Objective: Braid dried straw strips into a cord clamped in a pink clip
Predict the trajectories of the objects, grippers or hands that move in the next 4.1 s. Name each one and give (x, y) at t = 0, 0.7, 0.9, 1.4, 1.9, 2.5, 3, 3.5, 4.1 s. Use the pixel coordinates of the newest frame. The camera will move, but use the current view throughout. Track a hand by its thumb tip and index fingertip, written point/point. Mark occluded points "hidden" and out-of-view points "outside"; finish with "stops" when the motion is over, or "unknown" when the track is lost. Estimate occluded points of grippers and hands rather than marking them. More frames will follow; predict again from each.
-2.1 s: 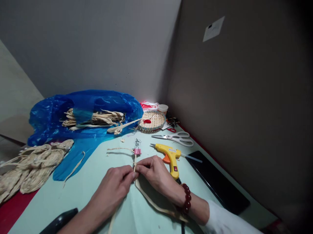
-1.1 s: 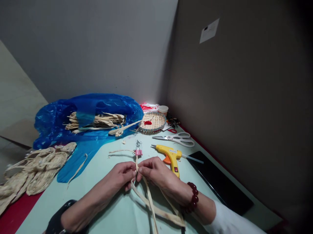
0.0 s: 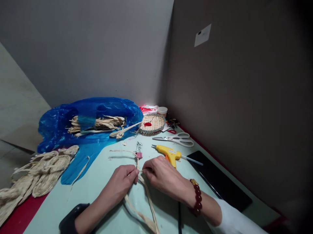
left hand: (140, 171)/(136, 183) (143, 171)/(136, 181) (142, 170)/(138, 180) (138, 174)/(135, 184) (138, 174)/(136, 186) (137, 182)/(141, 185) (134, 168)/(134, 174) (143, 172)/(137, 180) (141, 172)/(136, 182)
right hand: (147, 172)/(149, 182) (133, 191)/(133, 192) (140, 167)/(138, 163) (138, 175)/(143, 183) (140, 171)/(145, 182) (143, 174)/(150, 180) (141, 172)/(140, 184) (145, 175)/(146, 185) unknown

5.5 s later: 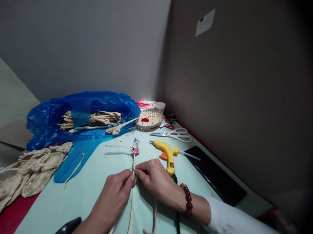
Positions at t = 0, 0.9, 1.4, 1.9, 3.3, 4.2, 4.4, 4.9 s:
left hand: (135, 174)/(131, 189) (139, 168)/(137, 179) (138, 174)/(131, 183) unknown
right hand: (139, 173)/(147, 181) (139, 173)/(136, 184) (143, 175)/(146, 184) (140, 184)/(140, 189) (137, 174)/(146, 184) (133, 178)/(141, 187) (135, 176)/(137, 190) (140, 176)/(140, 188)

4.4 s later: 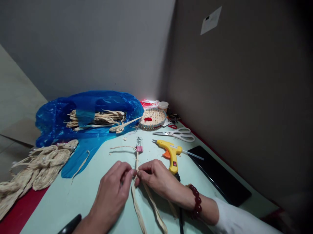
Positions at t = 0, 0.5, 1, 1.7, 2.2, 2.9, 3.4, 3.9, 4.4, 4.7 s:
braided straw cord: (136, 170) (138, 172) (138, 171) (138, 171) (135, 173) (138, 176) (139, 174) stops
left hand: (137, 174)/(136, 181) (140, 177)/(140, 187) (140, 169)/(136, 184) (141, 171)/(139, 183) (142, 177)/(142, 186) (137, 180)/(135, 193) (137, 180)/(137, 190) unknown
right hand: (139, 174)/(141, 187) (143, 174)/(144, 186) (143, 174)/(145, 185) (140, 207)/(137, 195) (138, 173)/(135, 172) (143, 178)/(144, 188) (143, 175)/(150, 187) (145, 180)/(155, 188) (145, 180)/(153, 185) (144, 176)/(144, 189)

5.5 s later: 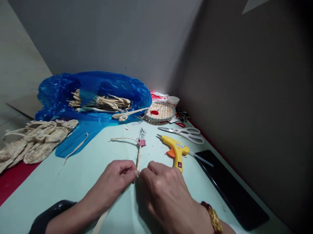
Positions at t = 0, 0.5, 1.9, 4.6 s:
left hand: (137, 172)/(131, 181) (140, 171)/(135, 181) (139, 174)/(130, 183) (135, 172)/(130, 191)
right hand: (149, 184)/(146, 188) (137, 190)/(134, 192) (143, 174)/(136, 176) (139, 173)/(141, 187)

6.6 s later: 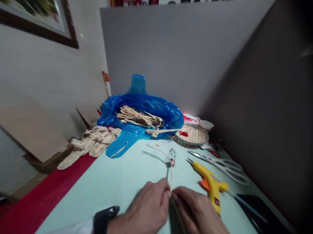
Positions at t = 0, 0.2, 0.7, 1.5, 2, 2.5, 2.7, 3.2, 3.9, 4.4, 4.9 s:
left hand: (169, 191)/(170, 199) (169, 191)/(165, 204) (170, 193)/(165, 204) (173, 193)/(167, 204) (169, 194)/(161, 211) unknown
right hand: (174, 196)/(175, 210) (177, 198)/(181, 213) (177, 214)/(172, 217) (169, 195)/(169, 206) (171, 194)/(181, 216) (172, 191)/(165, 203) (170, 192)/(167, 208) (175, 196)/(169, 215) (175, 201)/(180, 221) (178, 202)/(187, 221) (177, 233)/(169, 219)

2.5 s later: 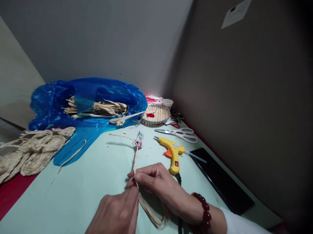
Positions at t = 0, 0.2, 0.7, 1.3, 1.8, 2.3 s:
right hand: (134, 175)/(129, 189) (133, 177)/(131, 193) (139, 177)/(134, 198) (141, 182)/(146, 196) (143, 181)/(152, 193) (147, 205)/(140, 197)

